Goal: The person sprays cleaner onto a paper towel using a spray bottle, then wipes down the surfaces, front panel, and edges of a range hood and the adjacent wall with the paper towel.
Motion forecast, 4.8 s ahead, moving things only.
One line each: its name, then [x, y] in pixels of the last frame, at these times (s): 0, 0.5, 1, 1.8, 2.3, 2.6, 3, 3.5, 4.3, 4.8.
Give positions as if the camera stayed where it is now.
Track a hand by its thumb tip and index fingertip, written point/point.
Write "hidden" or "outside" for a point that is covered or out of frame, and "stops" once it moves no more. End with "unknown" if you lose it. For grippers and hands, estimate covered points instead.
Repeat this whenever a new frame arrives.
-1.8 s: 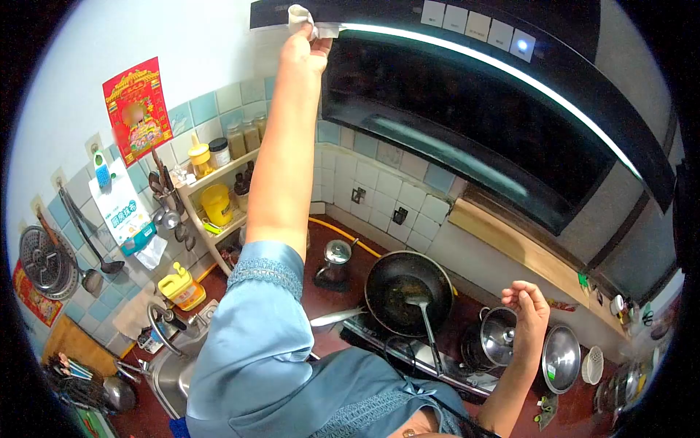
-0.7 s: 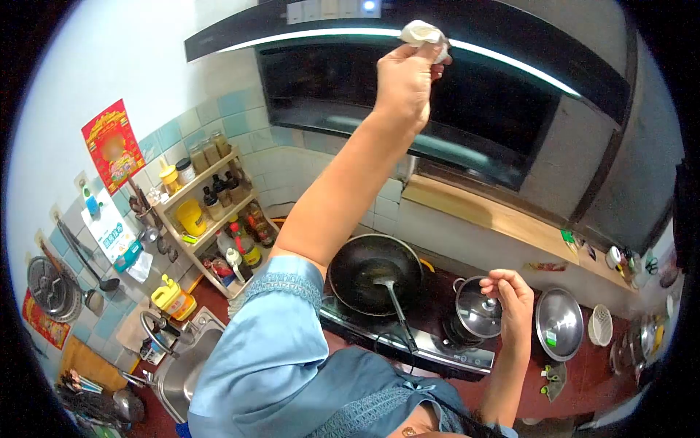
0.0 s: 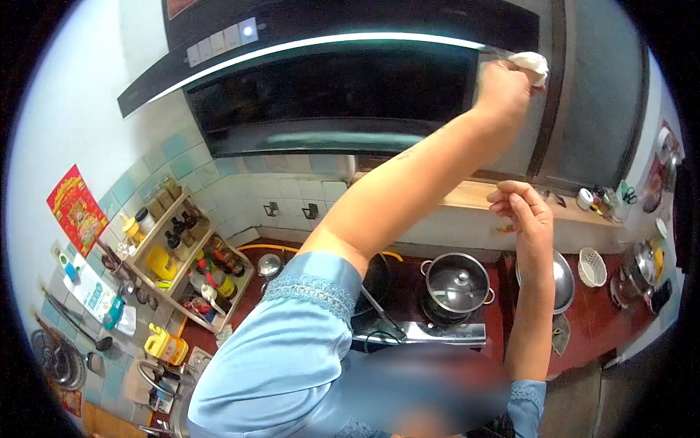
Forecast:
crumpled white paper towel: [529, 65] [347, 37] [198, 74] [139, 108] [196, 82] [294, 59] [448, 40] [546, 78] outside [498, 4]
left hand: [536, 72]/[540, 69] [344, 32]/[341, 30] [197, 74]/[197, 72] [133, 113]/[133, 114] [168, 93]/[166, 94] [269, 55]/[272, 53] [450, 45]/[453, 42] [543, 87]/[548, 81] outside outside
right hand: [514, 193]/[501, 187] [481, 195]/[468, 190] [401, 157]/[389, 152] [329, 171]/[325, 170] [334, 185]/[328, 184] [381, 207]/[372, 204] [458, 222]/[448, 218] [498, 229]/[486, 224] [510, 251]/[501, 247] [493, 260]/[483, 258]

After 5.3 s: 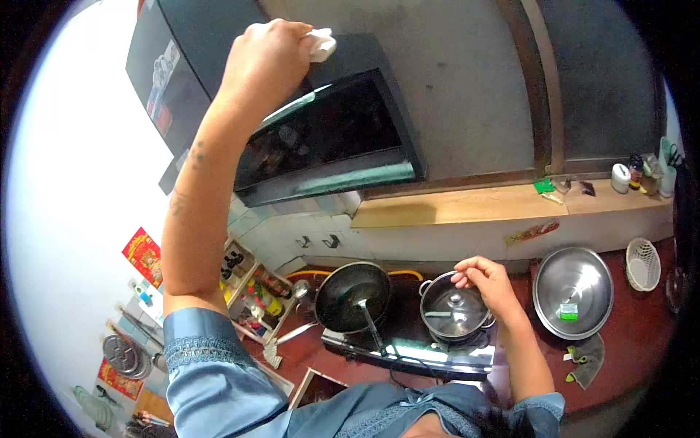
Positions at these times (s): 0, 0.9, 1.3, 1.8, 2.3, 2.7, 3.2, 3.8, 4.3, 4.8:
crumpled white paper towel: [320, 45] [361, 41] [314, 99] [250, 203] [276, 213] [288, 187] [302, 180] [304, 176] [402, 157] [335, 173]
left hand: [309, 37]/[307, 30] [358, 39]/[339, 33] [282, 40]/[267, 50] [231, 204]/[238, 194] [270, 218]/[271, 212] [284, 190]/[283, 188] [307, 187]/[307, 185] [308, 183]/[310, 181] [403, 171]/[407, 167] [336, 186]/[340, 179]
right hand: [468, 270]/[458, 269] [490, 273]/[481, 273] [484, 272]/[475, 272] [462, 289]/[452, 289] [404, 303]/[397, 301] [369, 307]/[366, 305] [378, 310]/[375, 307] [384, 309]/[381, 307] [398, 322]/[395, 318] [415, 329]/[411, 324]

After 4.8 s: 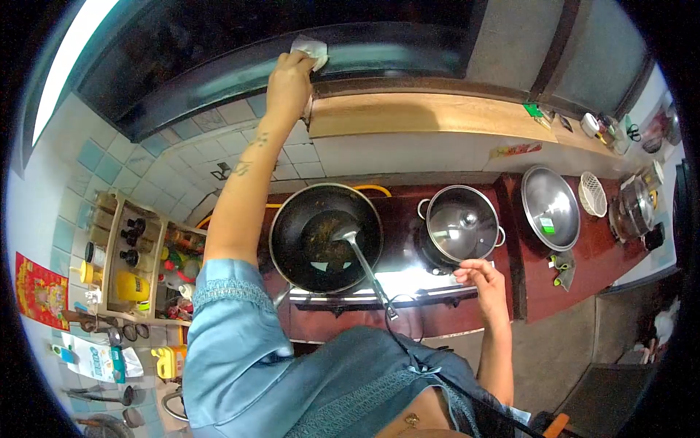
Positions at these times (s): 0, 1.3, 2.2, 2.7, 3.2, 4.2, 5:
crumpled white paper towel: [311, 51] [366, 38] [197, 78] [137, 120] [165, 107] [333, 51] [219, 73]
left hand: [309, 72]/[318, 62] [351, 47]/[363, 36] [192, 89]/[193, 78] [138, 124]/[137, 120] [166, 119]/[165, 114] [317, 69]/[320, 64] [224, 74]/[224, 69]
right hand: [471, 271]/[463, 265] [470, 276]/[462, 273] [408, 273]/[399, 270] [368, 261]/[360, 258] [346, 234]/[337, 233] [377, 257]/[369, 254] [426, 273]/[416, 267]

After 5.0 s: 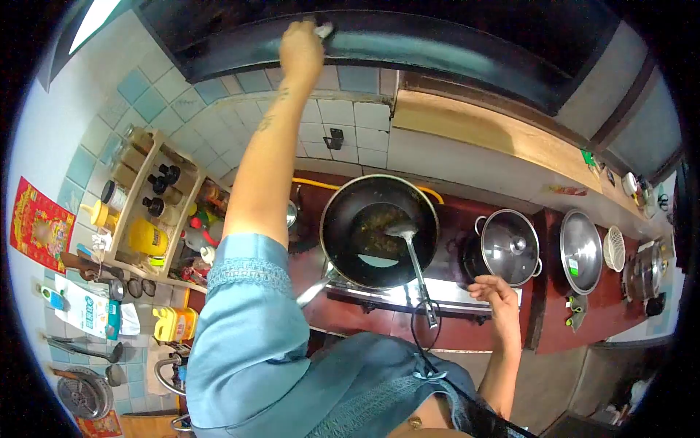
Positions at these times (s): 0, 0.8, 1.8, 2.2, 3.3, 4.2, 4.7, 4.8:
crumpled white paper towel: [323, 31] [496, 60] [314, 23] [398, 23] [529, 49] [533, 34] outside outside
left hand: [328, 34]/[328, 28] [490, 74]/[492, 71] [308, 23]/[308, 24] [399, 18]/[394, 16] [525, 51]/[520, 39] [524, 37]/[525, 23] outside outside
right hand: [487, 289]/[478, 280] [494, 277]/[486, 270] [513, 293]/[504, 284] [518, 293]/[511, 286] [529, 305]/[523, 297] [528, 321]/[523, 310] [538, 305]/[533, 295] [547, 293]/[543, 284]

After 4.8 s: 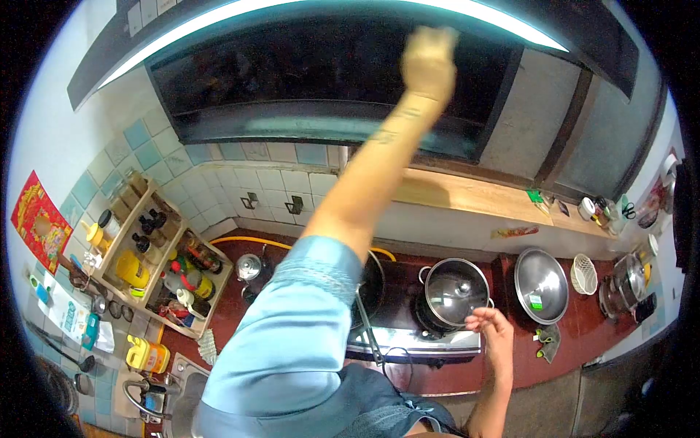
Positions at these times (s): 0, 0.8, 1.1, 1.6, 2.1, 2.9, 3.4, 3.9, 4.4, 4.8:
crumpled white paper towel: [444, 36] [179, 78] [162, 87] [166, 95] [270, 100] [232, 110] [278, 110] [375, 124] [346, 120] [465, 130]
left hand: [439, 50]/[449, 40] [176, 77]/[172, 80] [159, 87]/[158, 91] [167, 92]/[166, 95] [272, 108]/[268, 105] [237, 115]/[233, 112] [277, 122]/[282, 114] [367, 133]/[370, 129] [343, 132]/[347, 125] [460, 139]/[464, 136]
right hand: [482, 320]/[476, 312] [497, 202]/[490, 187] [498, 227]/[491, 215] [472, 238]/[468, 232] [416, 234]/[410, 229] [428, 247]/[423, 244] [420, 255]/[414, 252] [454, 277]/[446, 271] [478, 298]/[472, 290] [496, 312]/[490, 305]

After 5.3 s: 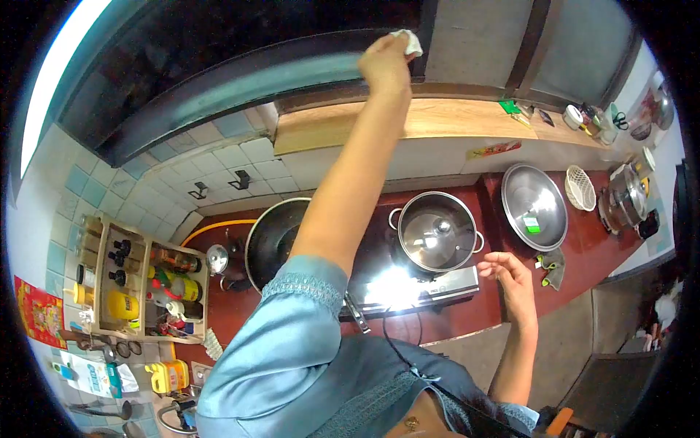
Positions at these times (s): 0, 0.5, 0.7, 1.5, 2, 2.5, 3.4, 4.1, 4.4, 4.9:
crumpled white paper towel: [408, 43] [412, 65] [361, 89] [397, 81] [361, 90] [444, 78] [370, 85] [358, 81] [272, 94] [161, 136]
left hand: [402, 34]/[401, 35] [408, 79]/[407, 75] [355, 103]/[354, 101] [411, 88]/[407, 88] [356, 89]/[359, 88] [437, 76]/[434, 75] [365, 84]/[365, 79] [354, 80]/[350, 81] [265, 94]/[261, 98] [158, 138]/[156, 141]
right hand: [496, 266]/[488, 258] [472, 257]/[462, 249] [463, 255]/[453, 248] [482, 275]/[473, 266] [482, 279]/[473, 270] [490, 285]/[481, 277] [485, 279]/[474, 272] [465, 280]/[454, 271] [431, 278]/[418, 272] [373, 274]/[362, 265]

